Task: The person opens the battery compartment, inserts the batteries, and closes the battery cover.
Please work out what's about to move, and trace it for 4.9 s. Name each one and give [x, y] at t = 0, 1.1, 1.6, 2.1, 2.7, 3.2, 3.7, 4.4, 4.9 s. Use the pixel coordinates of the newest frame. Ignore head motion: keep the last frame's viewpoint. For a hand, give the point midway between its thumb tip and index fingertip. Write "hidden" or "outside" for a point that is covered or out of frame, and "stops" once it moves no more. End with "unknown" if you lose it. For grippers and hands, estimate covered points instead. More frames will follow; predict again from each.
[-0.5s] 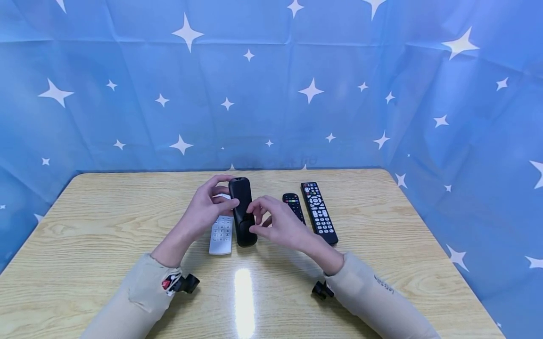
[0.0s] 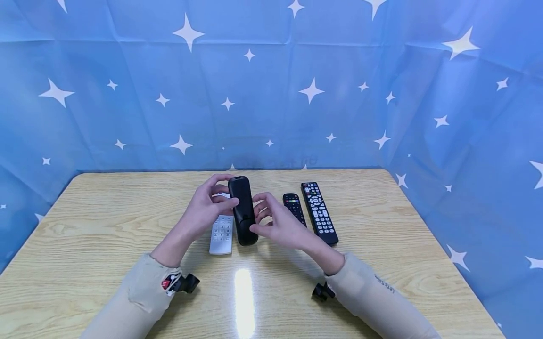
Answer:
black rounded remote control: [243, 210] [243, 208] [245, 205] [247, 204] [242, 204] [226, 205] [210, 209] [198, 219] [198, 220]
left hand: [242, 190] [243, 189] [245, 188] [248, 188] [244, 185] [231, 185] [218, 189] [208, 200] [208, 205]
right hand: [257, 213] [259, 214] [255, 217] [256, 214] [251, 217] [261, 222] [277, 218] [290, 215] [294, 217]

